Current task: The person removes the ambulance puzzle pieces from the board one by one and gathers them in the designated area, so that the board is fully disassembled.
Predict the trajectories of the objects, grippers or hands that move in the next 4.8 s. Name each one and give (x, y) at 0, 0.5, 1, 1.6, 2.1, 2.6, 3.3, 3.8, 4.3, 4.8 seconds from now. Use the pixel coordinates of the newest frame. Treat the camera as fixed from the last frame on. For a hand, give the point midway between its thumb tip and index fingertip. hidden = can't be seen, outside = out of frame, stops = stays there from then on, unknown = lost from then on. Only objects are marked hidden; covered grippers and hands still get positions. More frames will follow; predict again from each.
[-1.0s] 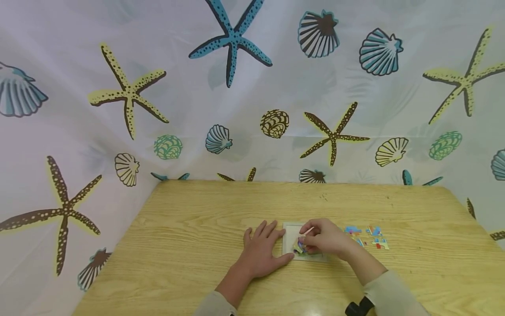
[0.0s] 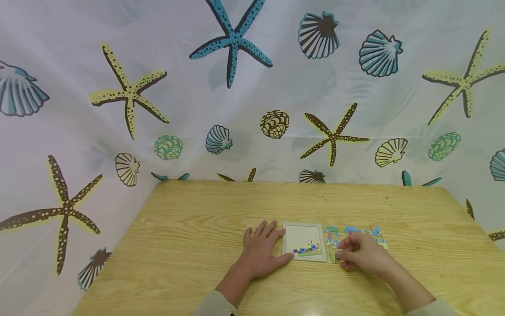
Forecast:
yellow and green puzzle piece with blue spots: (303, 251) (303, 251) (303, 251) (303, 251) (302, 251) (303, 251) (338, 247) (357, 252) (359, 258) hidden
right hand: (315, 243) (317, 246) (293, 238) (285, 240) (285, 240) (286, 237) (315, 234) (334, 241) (338, 245) (305, 238)

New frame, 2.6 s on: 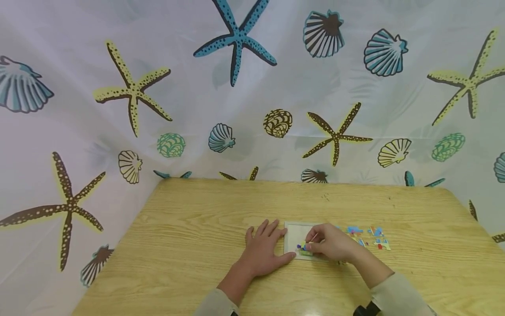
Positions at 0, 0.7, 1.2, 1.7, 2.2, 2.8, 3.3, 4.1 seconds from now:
yellow and green puzzle piece with blue spots: (305, 250) (341, 246) (359, 252) (361, 258) hidden hidden hidden (364, 259)
corner puzzle piece with blue wheel: (317, 248) (317, 248) (317, 248) (317, 248) (317, 248) (317, 250) (319, 245) (376, 248)
right hand: (288, 236) (318, 234) (336, 241) (340, 245) (308, 237) (297, 241) (301, 234) (349, 236)

